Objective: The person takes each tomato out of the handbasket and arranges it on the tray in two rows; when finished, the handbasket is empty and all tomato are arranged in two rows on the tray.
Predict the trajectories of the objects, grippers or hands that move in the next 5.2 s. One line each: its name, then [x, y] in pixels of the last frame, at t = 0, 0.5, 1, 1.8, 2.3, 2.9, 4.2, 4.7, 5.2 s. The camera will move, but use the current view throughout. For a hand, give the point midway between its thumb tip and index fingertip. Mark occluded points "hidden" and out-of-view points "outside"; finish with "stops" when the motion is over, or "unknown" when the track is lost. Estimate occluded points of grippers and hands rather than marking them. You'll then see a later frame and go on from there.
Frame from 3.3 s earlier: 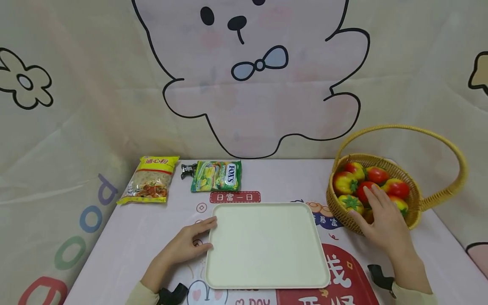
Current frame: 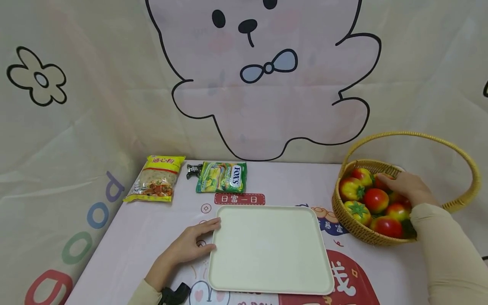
red-yellow tomato: [384, 181] [384, 181] [386, 178] [381, 173] [358, 181] [287, 198] [235, 213] stops
right hand: [394, 185] [397, 185] [397, 177] [388, 169] [367, 180] [293, 197] [238, 212] [239, 211] [241, 209]

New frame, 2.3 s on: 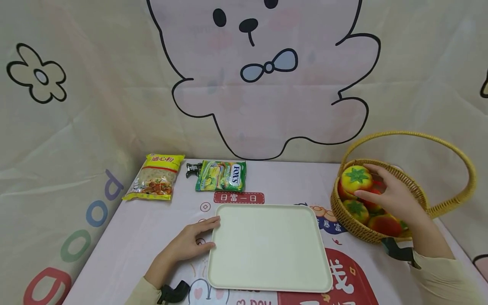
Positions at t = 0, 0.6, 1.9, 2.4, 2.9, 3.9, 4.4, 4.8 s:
red-yellow tomato: [357, 180] [287, 196] [234, 211] stops
right hand: [365, 179] [293, 196] [238, 210] [239, 210] [241, 207] [303, 182] [345, 172] [380, 165]

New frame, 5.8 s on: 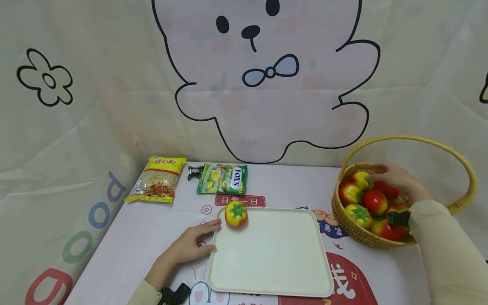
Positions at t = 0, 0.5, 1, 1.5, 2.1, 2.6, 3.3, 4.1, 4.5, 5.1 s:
red-yellow tomato: [362, 181] [361, 180] [361, 180] [363, 178] [365, 175] [356, 180] [318, 194] [270, 203] [261, 211] [259, 213]
right hand: [375, 172] [367, 179] [367, 181] [367, 178] [364, 173] [356, 177] [319, 191] [270, 201] [261, 208] [259, 210]

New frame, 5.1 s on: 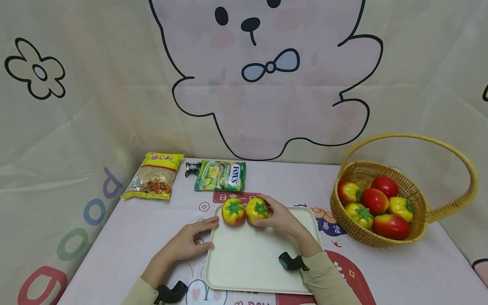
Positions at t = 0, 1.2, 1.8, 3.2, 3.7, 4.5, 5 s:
red-yellow tomato: [348, 192] [348, 192] [348, 192] [348, 192] [349, 192] [351, 188] [354, 183]
right hand: [257, 208] [276, 199] [309, 188] [355, 184] [350, 192] [352, 185] [355, 180]

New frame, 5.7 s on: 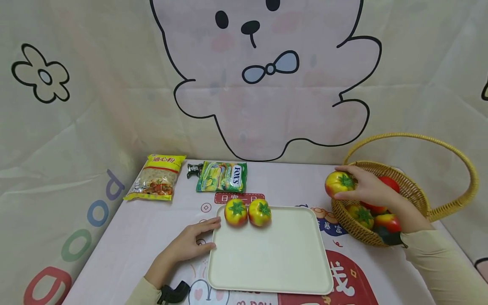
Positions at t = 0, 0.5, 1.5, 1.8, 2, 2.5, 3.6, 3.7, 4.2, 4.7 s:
red-yellow tomato: [339, 185] [313, 195] [284, 210] [282, 213] stops
right hand: [339, 183] [312, 193] [284, 208] [282, 210] [281, 210] [282, 211] [300, 203] [304, 202] [321, 195] [362, 178]

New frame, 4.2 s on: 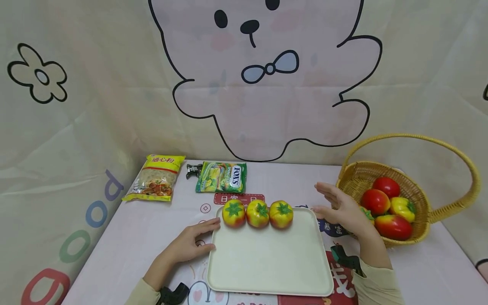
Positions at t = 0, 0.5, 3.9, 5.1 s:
red-yellow tomato: [386, 188] hidden [383, 184] [368, 170]
right hand: [321, 196] [363, 179] [386, 184] [371, 169]

